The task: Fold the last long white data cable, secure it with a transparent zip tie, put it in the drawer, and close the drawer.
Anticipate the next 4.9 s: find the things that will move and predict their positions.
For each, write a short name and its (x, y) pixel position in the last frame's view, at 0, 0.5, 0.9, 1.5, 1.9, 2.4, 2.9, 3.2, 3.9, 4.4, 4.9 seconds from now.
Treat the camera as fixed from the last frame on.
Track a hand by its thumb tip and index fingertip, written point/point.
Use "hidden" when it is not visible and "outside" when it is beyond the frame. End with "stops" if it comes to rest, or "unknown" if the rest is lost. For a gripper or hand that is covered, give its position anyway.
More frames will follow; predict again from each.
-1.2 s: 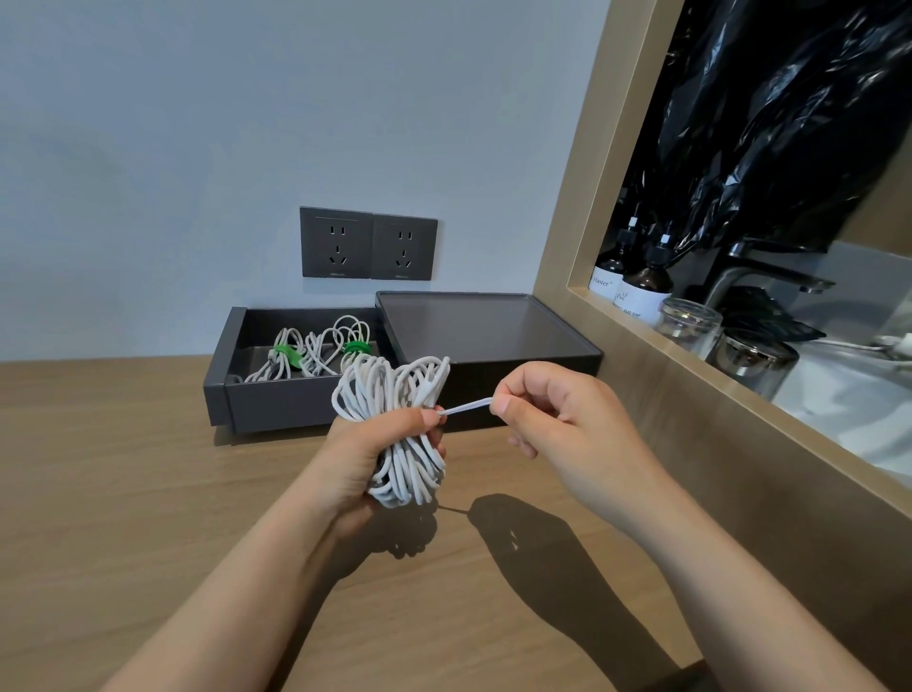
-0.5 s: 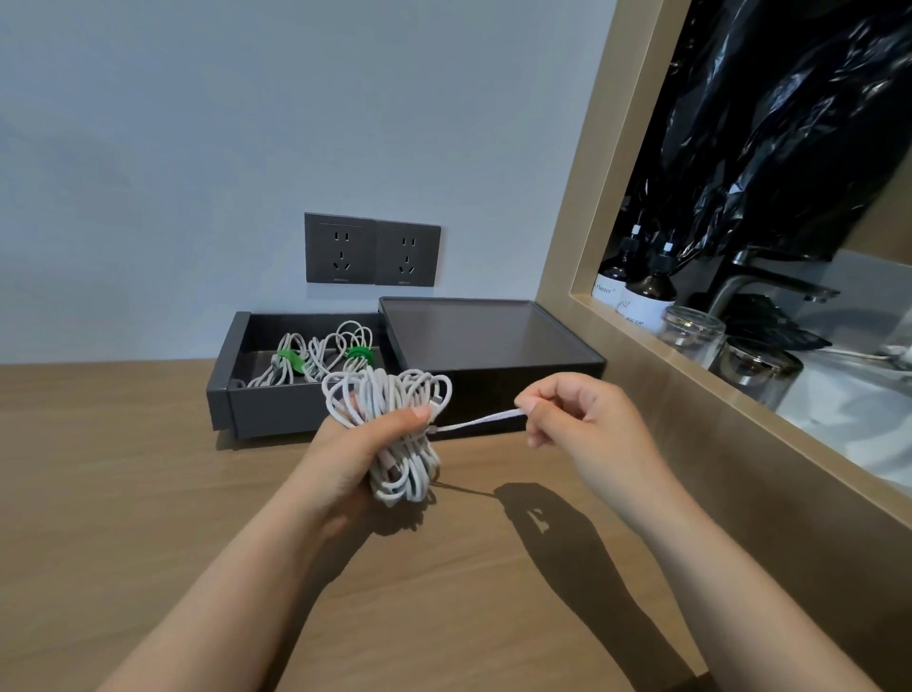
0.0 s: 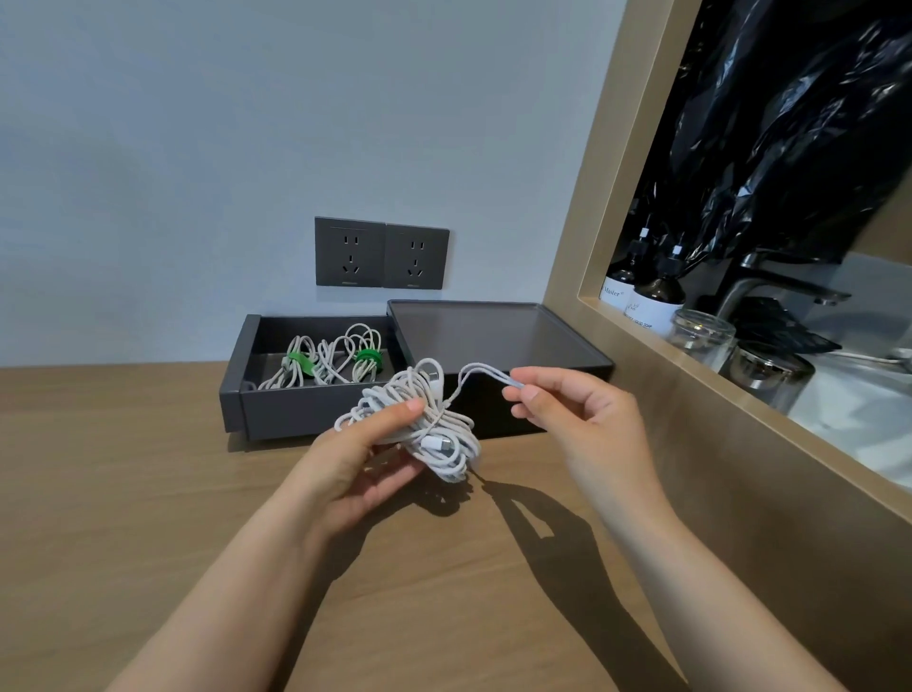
large white cable bundle with zip tie: (416, 421) (436, 396) (455, 402) (470, 417) (449, 405) (343, 359) (283, 293) (262, 317) (255, 337) (267, 344) (254, 336)
dark gray drawer: (311, 380) (311, 380) (311, 380) (311, 380) (311, 380) (311, 380) (331, 383) stops
left hand: (425, 406)/(420, 408) (424, 406)/(425, 403) (430, 401)/(441, 414) (471, 448)/(472, 429) (451, 426)/(457, 415) (375, 366)/(378, 372) (285, 294)/(275, 300) (256, 300)/(252, 338) (245, 295)/(240, 346) (245, 296)/(238, 349) (247, 295)/(243, 343)
right hand: (526, 387)/(511, 370) (481, 447)/(478, 437) (492, 454)/(498, 448) (488, 410)/(485, 417) (481, 403)/(500, 395) (409, 399)/(435, 375) (358, 318)/(374, 316) (337, 341)/(351, 326) (331, 368)/(332, 351) (344, 373)/(335, 347) (327, 363)/(311, 345)

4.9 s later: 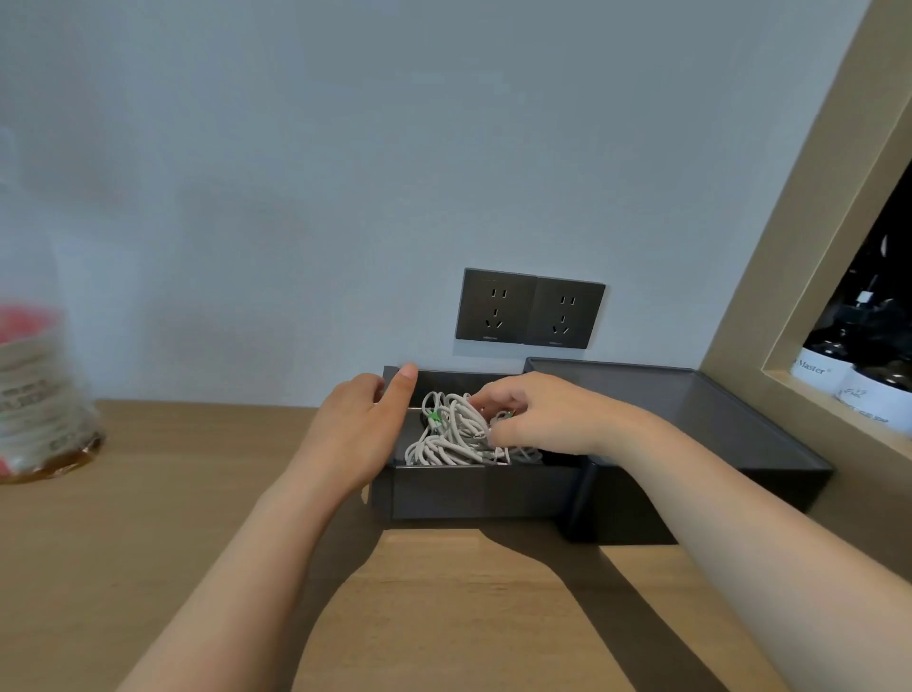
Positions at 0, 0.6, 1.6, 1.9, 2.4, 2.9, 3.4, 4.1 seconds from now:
large white cable bundle with zip tie: (465, 435) (450, 436) (463, 441) (524, 441) (524, 441) (524, 441) (534, 433) (551, 434)
dark gray drawer: (476, 451) (474, 452) (481, 456) (490, 453) (509, 454) (517, 452) (511, 453) (536, 450)
left hand: (406, 355)/(389, 402) (413, 354)/(389, 412) (409, 362)/(410, 410) (423, 367)/(420, 403) (481, 392)/(461, 412) (497, 412)/(481, 372) (486, 399)/(476, 386) (518, 425)/(536, 421)
right hand: (479, 435)/(458, 409) (436, 398)/(475, 431) (480, 393)/(507, 438) (585, 401)/(570, 392) (581, 413)/(570, 395) (579, 416)/(566, 380) (517, 459)/(521, 434) (613, 420)/(599, 404)

